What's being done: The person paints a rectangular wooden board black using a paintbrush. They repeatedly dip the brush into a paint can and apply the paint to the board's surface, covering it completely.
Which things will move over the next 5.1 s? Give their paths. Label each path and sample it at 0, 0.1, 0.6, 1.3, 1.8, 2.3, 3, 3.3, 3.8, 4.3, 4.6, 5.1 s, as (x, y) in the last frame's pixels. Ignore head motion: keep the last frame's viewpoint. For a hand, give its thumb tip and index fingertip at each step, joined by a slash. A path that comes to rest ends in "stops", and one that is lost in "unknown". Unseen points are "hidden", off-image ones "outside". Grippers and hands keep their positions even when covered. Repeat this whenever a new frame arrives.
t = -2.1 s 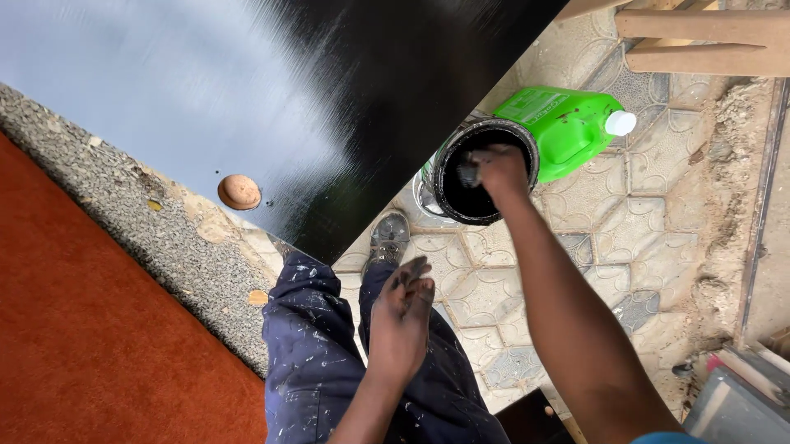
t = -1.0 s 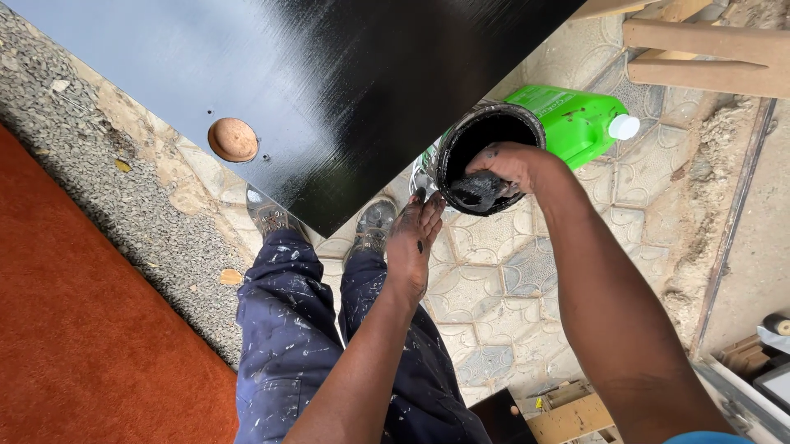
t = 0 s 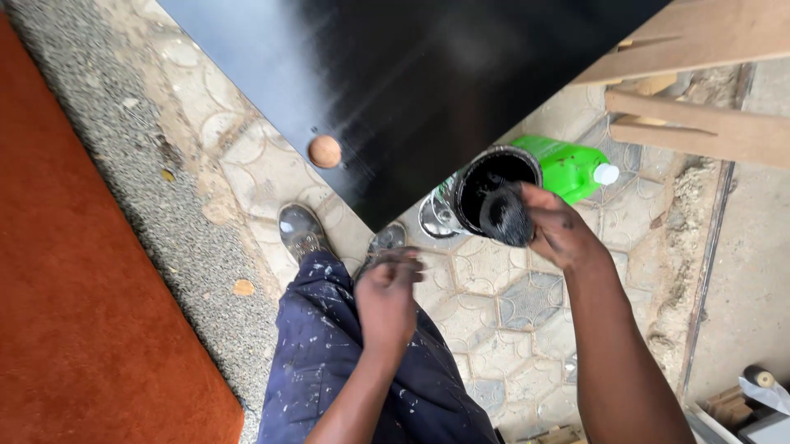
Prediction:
round black-stained paint applicator with yellow grip: (507, 216) (513, 217) (449, 151) (385, 189) (651, 2) (472, 134) (361, 205) outside (352, 173) (529, 10) (292, 238) (483, 185)
left hand: (415, 254)/(422, 260) (363, 234)/(354, 230) (327, 141)/(272, 133) (335, 142)/(281, 143) (324, 147)/(264, 151) (325, 141)/(256, 149) (326, 139)/(253, 147) (317, 143)/(246, 152) (307, 150)/(238, 153) (240, 120)/(209, 140) (224, 140)/(191, 121) (454, 242)/(457, 239)
right hand: (510, 201)/(494, 189) (523, 200)/(507, 193) (459, 141)/(467, 124) (401, 182)/(411, 203) outside (477, 140)/(496, 142) (364, 236)/(368, 231) outside (356, 187)/(364, 190) (522, 6)/outside (298, 238)/(305, 226) (480, 180)/(485, 177)

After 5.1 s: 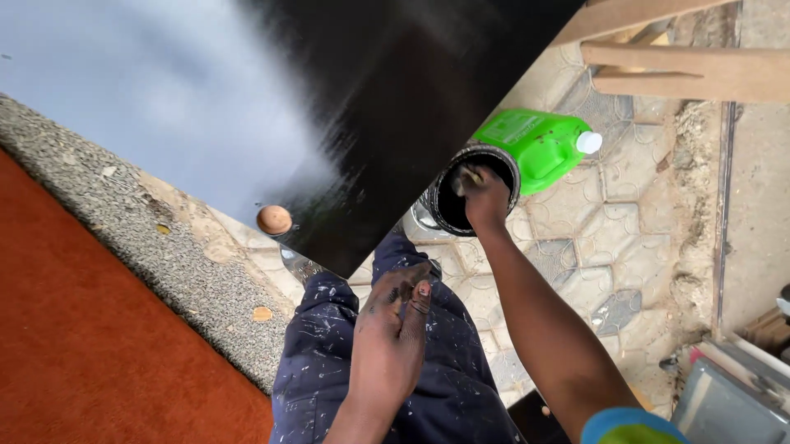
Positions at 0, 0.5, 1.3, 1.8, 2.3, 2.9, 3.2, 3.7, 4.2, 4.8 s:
round black-stained paint applicator with yellow grip: (467, 180) (462, 176) (472, 225) (467, 221) (465, 212) (486, 211) (472, 159) (365, 91) (305, 188) (436, 42)
left hand: (422, 287)/(430, 274) (422, 277)/(423, 267) (422, 237)/(430, 226) (418, 232)/(431, 222) (416, 231)/(431, 221) (420, 257)/(428, 243) (321, 273)/(333, 291) (239, 285)/(272, 297) (149, 319)/(209, 318) (68, 324)/(139, 321)
right hand: (462, 176)/(468, 171) (455, 175)/(463, 169) (466, 213)/(464, 212) (455, 206)/(464, 211) (454, 194)/(468, 200) (493, 203)/(482, 192) (485, 152)/(471, 140) (364, 96)/(373, 93) (312, 176)/(323, 157) (422, 45)/(444, 37)

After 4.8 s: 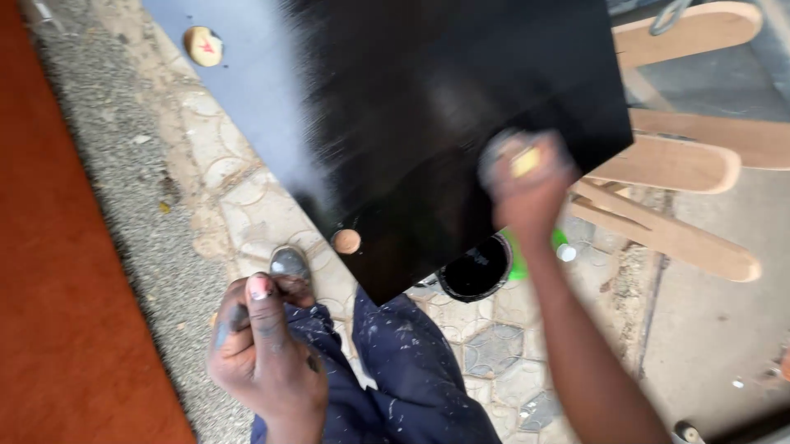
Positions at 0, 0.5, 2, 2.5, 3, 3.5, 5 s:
round black-stained paint applicator with yellow grip: (510, 159) (642, 75) (655, 19) (258, 264) (468, 270) (455, 249) (459, 286)
left hand: (254, 282)/(296, 295) (262, 275)/(285, 278) (261, 251)/(243, 232) (278, 317)/(274, 286) (449, 382)/(436, 366) (446, 358)/(434, 347) (405, 278)/(416, 275)
right hand: (499, 157)/(517, 158) (629, 78)/(642, 65) (641, 11)/(654, 14) (255, 296)/(261, 272) (468, 266)/(473, 258) (454, 247)/(459, 242) (450, 269)/(455, 276)

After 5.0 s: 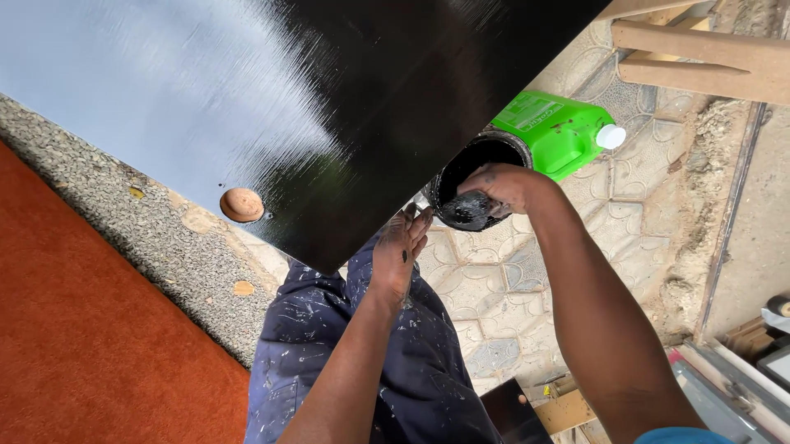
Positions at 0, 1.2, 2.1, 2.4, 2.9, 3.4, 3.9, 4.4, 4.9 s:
round black-stained paint applicator with yellow grip: (468, 208) (464, 197) outside outside outside outside (132, 96) outside outside
left hand: (395, 214)/(415, 206) (397, 218)/(415, 210) (169, 242)/(220, 300) outside/(54, 213) outside outside unknown
right hand: (453, 191)/(461, 197) (454, 177)/(461, 183) outside outside outside outside (147, 119)/(168, 123) outside outside

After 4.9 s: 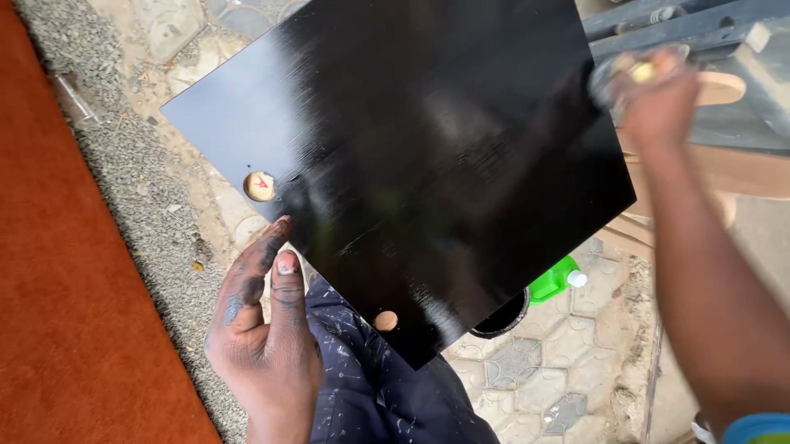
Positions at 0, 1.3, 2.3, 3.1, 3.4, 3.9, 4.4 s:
round black-stained paint applicator with yellow grip: (618, 80) (413, 181) (498, 272) (494, 312) (474, 286) (475, 293) (477, 315)
left hand: (281, 257)/(279, 230) (247, 225)/(236, 194) (469, 310)/(464, 286) (542, 380)/(521, 348) (520, 377)/(499, 344) (485, 365)/(473, 337) (449, 344)/(445, 311)
right hand: (607, 78)/(623, 71) (422, 177)/(435, 181) (496, 271)/(520, 257) (497, 312)/(496, 308) (476, 286)/(476, 285) (479, 290)/(477, 290) (481, 305)/(483, 309)

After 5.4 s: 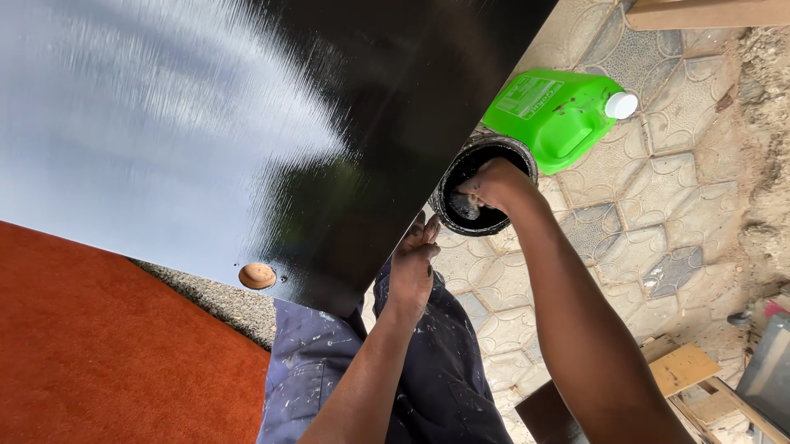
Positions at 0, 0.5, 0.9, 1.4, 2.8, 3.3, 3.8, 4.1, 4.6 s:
round black-stained paint applicator with yellow grip: (465, 203) (474, 201) (490, 210) (299, 97) outside outside outside outside outside
left hand: (437, 251)/(427, 211) (436, 249)/(430, 213) (450, 269)/(457, 252) (187, 316)/(221, 314) outside outside outside outside unknown
right hand: (460, 194)/(468, 201) (470, 178)/(478, 192) (486, 183)/(480, 192) (300, 80)/(299, 64) outside outside outside outside outside

